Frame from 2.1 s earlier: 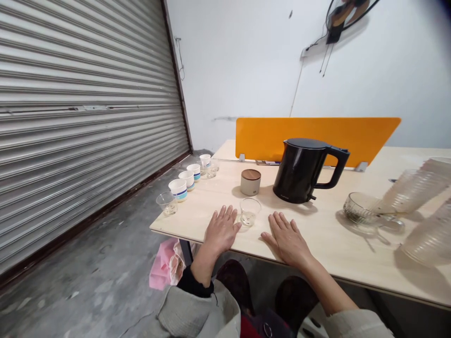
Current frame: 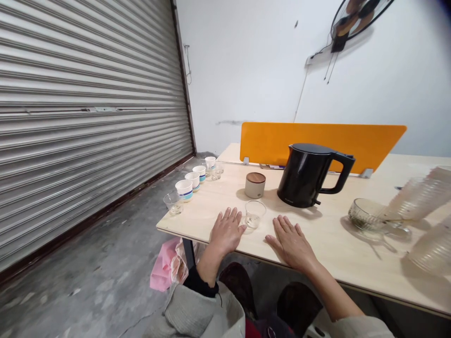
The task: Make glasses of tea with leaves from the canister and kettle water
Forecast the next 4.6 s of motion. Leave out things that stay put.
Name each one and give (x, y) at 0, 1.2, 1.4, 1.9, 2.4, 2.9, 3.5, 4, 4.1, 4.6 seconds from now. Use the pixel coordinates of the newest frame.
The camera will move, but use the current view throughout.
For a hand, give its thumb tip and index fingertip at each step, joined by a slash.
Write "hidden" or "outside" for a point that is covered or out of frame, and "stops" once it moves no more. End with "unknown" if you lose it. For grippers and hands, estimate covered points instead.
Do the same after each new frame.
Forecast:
clear plastic cup: (254, 214) (254, 214) (254, 214) (254, 214) (254, 214) (254, 214) (247, 204) (215, 182) (213, 182) (208, 178)

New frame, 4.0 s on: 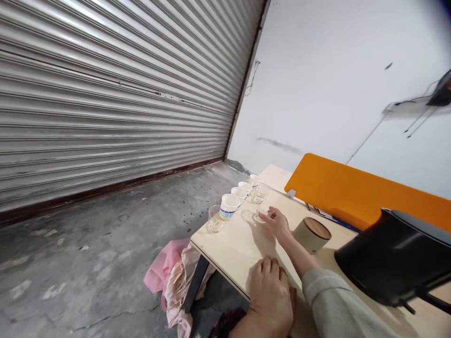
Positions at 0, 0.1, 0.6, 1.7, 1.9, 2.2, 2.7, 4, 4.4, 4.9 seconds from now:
clear plastic cup: (261, 212) (257, 211) (252, 203) stops
clear plastic cup: hidden hidden hidden hidden hidden hidden hidden (368, 305) (329, 284) (335, 286)
left hand: (295, 285)/(282, 267) (290, 282)/(281, 267) (278, 277)/(283, 266) (290, 291)/(282, 273) (286, 291)/(281, 277) (285, 292)/(278, 276) (285, 296)/(274, 276) (285, 290)/(281, 274) (287, 290)/(283, 275) (287, 291)/(284, 275)
right hand: (261, 213)/(267, 210) (257, 210)/(263, 208) (252, 204)/(257, 206) (281, 249)/(283, 234) (379, 333)/(370, 314) outside unknown

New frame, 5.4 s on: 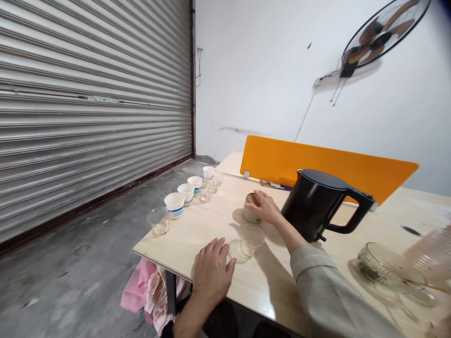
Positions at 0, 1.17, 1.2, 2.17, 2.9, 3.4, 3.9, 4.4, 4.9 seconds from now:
long gold spoon: (400, 279) (400, 279) (400, 279) (400, 279) (406, 286) (412, 280) (379, 285) (267, 273) (273, 259)
beige ceramic tea canister: (251, 211) (238, 282) (238, 280) (244, 274) (241, 275) (242, 274) (247, 272) stops
round wooden lid: (254, 200) (251, 269) (250, 268) (310, 281) (316, 290) stops
left hand: (231, 258)/(231, 246) (255, 307)/(239, 252) (255, 306)/(240, 251) (255, 294)/(238, 252) (254, 293)/(234, 252) (254, 293)/(235, 251) (257, 295)/(238, 250) (257, 297)/(239, 248) (260, 298)/(239, 248)
right hand: (248, 204)/(254, 191) (241, 277)/(249, 245) (239, 276)/(248, 244) (301, 278)/(310, 259) (423, 291)/(426, 285) outside/(442, 290) (439, 337)/(412, 311) (280, 279)/(268, 273) (301, 258)/(291, 258)

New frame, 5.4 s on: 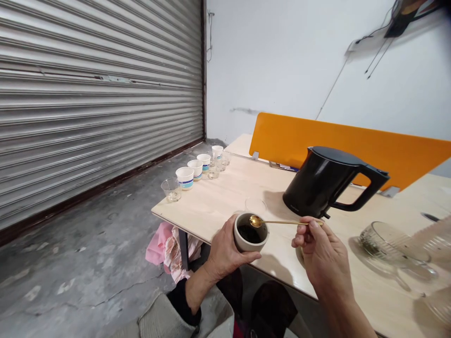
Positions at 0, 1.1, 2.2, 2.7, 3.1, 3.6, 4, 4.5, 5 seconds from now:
long gold spoon: (282, 223) (277, 202) (290, 205) (442, 259) (426, 259) (408, 258) stops
beige ceramic tea canister: (250, 235) (250, 235) (251, 235) (248, 237) (248, 237) (252, 241) (264, 250) (256, 249) (255, 252)
round wooden lid: (300, 253) (300, 253) (300, 253) (300, 253) (300, 253) (316, 258) (316, 253) (268, 242) (261, 241)
left hand: (259, 255)/(242, 215) (259, 254)/(242, 214) (257, 253)/(242, 215) (254, 250)/(240, 218) (254, 250)/(240, 218) (258, 258)/(242, 219) (272, 274)/(255, 229) (273, 271)/(258, 227) (271, 265)/(259, 225)
right hand: (310, 219)/(303, 220) (296, 198)/(290, 200) (313, 211)/(303, 208) outside unknown

